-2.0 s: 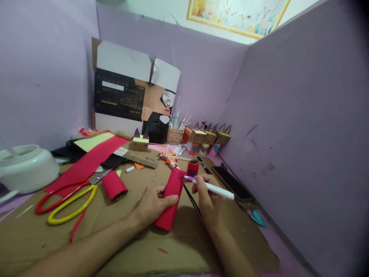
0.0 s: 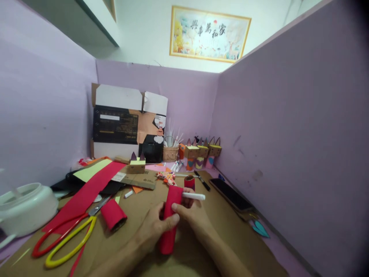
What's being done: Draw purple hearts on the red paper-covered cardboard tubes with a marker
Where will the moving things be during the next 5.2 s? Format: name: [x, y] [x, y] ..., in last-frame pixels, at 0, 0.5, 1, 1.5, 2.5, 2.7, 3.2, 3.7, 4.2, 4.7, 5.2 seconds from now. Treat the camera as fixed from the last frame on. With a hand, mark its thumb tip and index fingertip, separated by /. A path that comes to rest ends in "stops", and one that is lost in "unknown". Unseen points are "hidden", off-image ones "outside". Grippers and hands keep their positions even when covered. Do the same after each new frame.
white marker with purple tip: [191, 195] [207, 193] [196, 201] [194, 200] stops
left hand: [180, 217]/[176, 210] [177, 215]/[170, 219] stops
right hand: [172, 205]/[179, 195] [198, 187]/[192, 184] [186, 195]/[184, 197] [183, 194]/[181, 198] [181, 196]/[179, 197] [181, 196]/[179, 198] [181, 198]/[179, 201] [185, 194]/[183, 199] [183, 194]/[181, 197] [182, 195]/[180, 199] [182, 197]/[181, 203]

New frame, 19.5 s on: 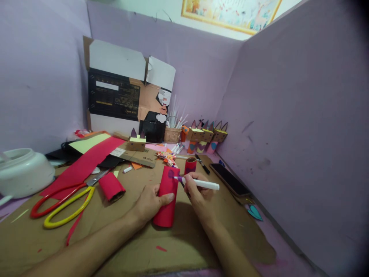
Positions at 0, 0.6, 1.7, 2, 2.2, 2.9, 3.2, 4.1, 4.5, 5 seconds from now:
right hand: [187, 176]/[184, 182] [189, 172]/[186, 178] [184, 173]/[181, 176] [182, 174]/[180, 178] [181, 175]/[180, 179] [194, 170]/[191, 178] [185, 175]/[183, 180] [184, 176]/[182, 181] [183, 177]/[181, 182] [187, 174]/[185, 179]

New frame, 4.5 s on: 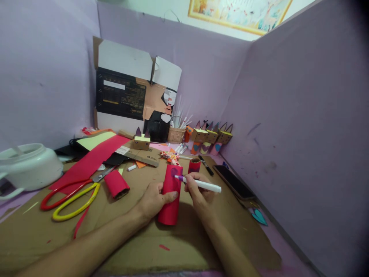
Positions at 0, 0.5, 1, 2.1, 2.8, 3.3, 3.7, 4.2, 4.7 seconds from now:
long red paper-covered tube: [171, 195] [171, 195] [170, 195] [174, 186] [180, 190] [176, 192] [172, 189] [171, 190] [166, 191]
white marker with purple tip: [198, 183] [202, 182] [205, 181] [199, 175] [197, 177] [195, 179] [192, 179] [207, 183] [204, 167]
right hand: [188, 177]/[185, 182] [192, 174]/[189, 180] [196, 173]/[192, 177] [191, 172]/[191, 166] [188, 185]/[182, 174] [179, 187]/[181, 173] [182, 180]/[183, 170] [200, 176]/[195, 172] [195, 162]/[194, 163]

